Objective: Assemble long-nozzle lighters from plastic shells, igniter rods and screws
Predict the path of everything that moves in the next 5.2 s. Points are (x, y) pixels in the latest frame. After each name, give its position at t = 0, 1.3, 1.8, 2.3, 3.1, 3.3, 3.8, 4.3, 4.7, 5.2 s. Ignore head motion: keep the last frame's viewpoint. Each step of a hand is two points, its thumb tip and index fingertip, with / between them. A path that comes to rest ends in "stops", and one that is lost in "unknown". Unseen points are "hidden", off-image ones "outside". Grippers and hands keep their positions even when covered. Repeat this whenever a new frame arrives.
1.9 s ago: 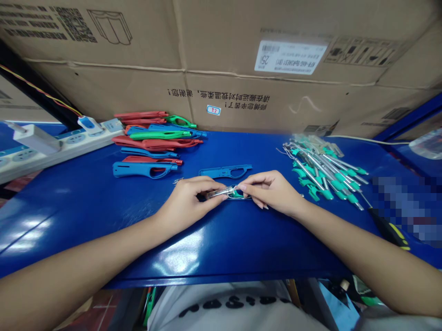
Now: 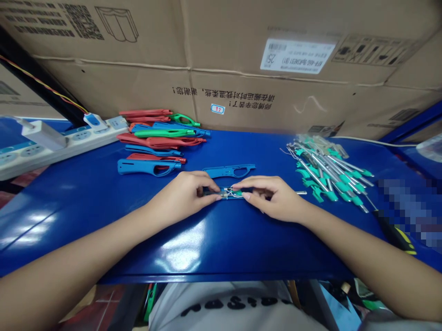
blue plastic shell half: (229, 171) (229, 171) (229, 171) (229, 171) (234, 174) (235, 175) (240, 163) (236, 184) (236, 185) (234, 190)
left hand: (220, 197)/(223, 195) (219, 196)/(219, 196) (226, 207)/(235, 196) (226, 207)/(238, 197) (223, 202)/(238, 197) (223, 201)/(238, 194) (221, 188)/(232, 172) (223, 196)/(233, 179) (223, 195)/(230, 180) (223, 200)/(227, 190)
right hand: (242, 195)/(232, 190) (249, 193)/(237, 187) (251, 194)/(246, 191) (250, 192)/(247, 193) (257, 180)/(252, 181) (257, 181)/(255, 180) (256, 171)/(259, 171) (256, 173)/(246, 165) (247, 191)/(240, 178) (244, 196)/(243, 184)

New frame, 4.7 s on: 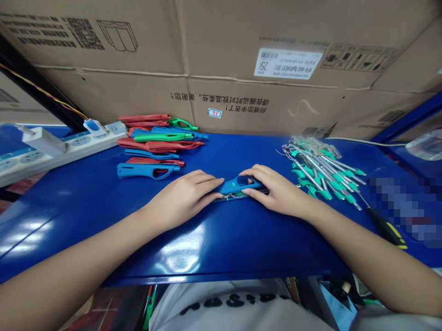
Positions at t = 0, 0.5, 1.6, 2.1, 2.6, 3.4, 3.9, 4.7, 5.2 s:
blue lighter body with igniter rod: (235, 196) (235, 197) (235, 192) (236, 187) (234, 194) (230, 178) (230, 180) (230, 186) (229, 193)
blue plastic shell half: (233, 186) (231, 191) (231, 189) (231, 186) (229, 194) (225, 178) (225, 180) (225, 186) (224, 193)
left hand: (221, 196)/(227, 182) (221, 201)/(225, 191) (220, 198)/(222, 189) (225, 198)/(228, 178) (229, 205)/(229, 195) (218, 186)/(220, 177) (218, 187)/(223, 174) (223, 195)/(227, 184) (221, 200)/(223, 195)
right hand: (244, 192)/(238, 179) (242, 197)/(241, 185) (243, 194)/(243, 191) (249, 181)/(253, 183) (249, 191)/(240, 189) (263, 173)/(256, 160) (260, 178)/(254, 178) (253, 184)/(252, 180) (249, 196)/(245, 191)

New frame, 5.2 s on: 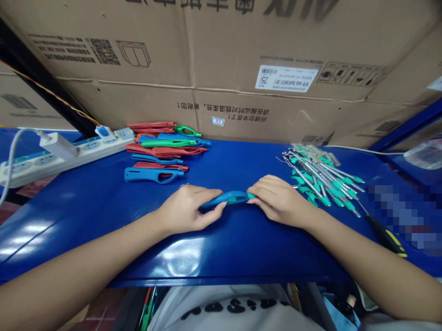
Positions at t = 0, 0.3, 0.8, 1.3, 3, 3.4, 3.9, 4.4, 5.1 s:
blue lighter body with igniter rod: (231, 198) (233, 203) (235, 197) (235, 197) (242, 196) (245, 198) (240, 198) (238, 198) (244, 197)
blue plastic shell half: (227, 198) (228, 203) (231, 197) (230, 197) (237, 196) (242, 197) (237, 197) stops
black and yellow screwdriver: (378, 230) (378, 230) (378, 230) (378, 230) hidden (288, 171) (206, 172) (204, 173) (243, 149)
left hand: (224, 204)/(225, 200) (224, 211)/(226, 201) (226, 206)/(231, 193) (228, 205)/(235, 192) (221, 202)/(235, 190) (219, 214)/(240, 198) (219, 216)/(236, 205) (218, 215)/(234, 207) (201, 192)/(205, 184)

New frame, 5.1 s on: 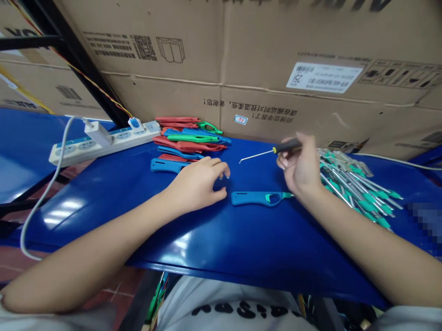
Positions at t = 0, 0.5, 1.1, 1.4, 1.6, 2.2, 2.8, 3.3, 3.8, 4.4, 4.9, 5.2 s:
black and yellow screwdriver: (280, 148) (279, 153) (279, 154) (277, 154) (278, 154) (278, 155) (278, 156) (280, 156) (281, 154) (282, 142) (286, 139) hidden
small metal screw: (240, 162) (238, 167) (238, 170) (237, 170) (237, 171) (237, 171) (234, 174) (234, 176) (235, 182) (242, 192) stops
left hand: (222, 189)/(226, 181) (205, 195)/(216, 189) (194, 199)/(206, 195) (185, 197)/(196, 197) (183, 190)/(194, 192) (189, 191)/(195, 197) (225, 181)/(224, 170) (239, 179)/(235, 179) (241, 183)/(237, 184) (245, 196)/(241, 196) stops
right hand: (296, 129)/(288, 145) (289, 136)/(283, 149) (288, 137)/(282, 150) (287, 137)/(281, 150) (286, 137)/(281, 150) (287, 137)/(281, 150) (286, 138)/(279, 150) (286, 139)/(278, 151) (287, 130)/(278, 148) (257, 116)/(261, 119) (256, 139)/(272, 97) (248, 157)/(250, 115)

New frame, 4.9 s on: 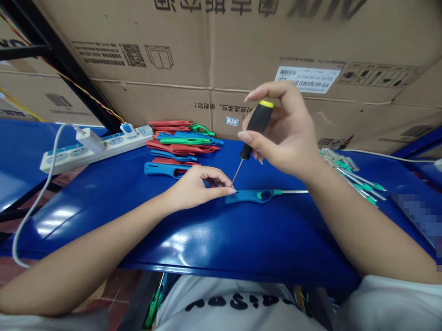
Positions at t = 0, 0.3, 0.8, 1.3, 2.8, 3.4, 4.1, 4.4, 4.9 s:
black and yellow screwdriver: (249, 141) (240, 150) (235, 156) (232, 160) stops
left hand: (236, 193)/(232, 193) (236, 193)/(232, 194) (232, 205)/(238, 192) stops
right hand: (238, 140)/(251, 102) (232, 157)/(232, 119) (231, 167)/(228, 140) (230, 171)/(221, 147) (228, 157)/(220, 147) (232, 153)/(213, 135) (234, 149)/(217, 138) (229, 155)/(220, 143) (235, 146)/(217, 138)

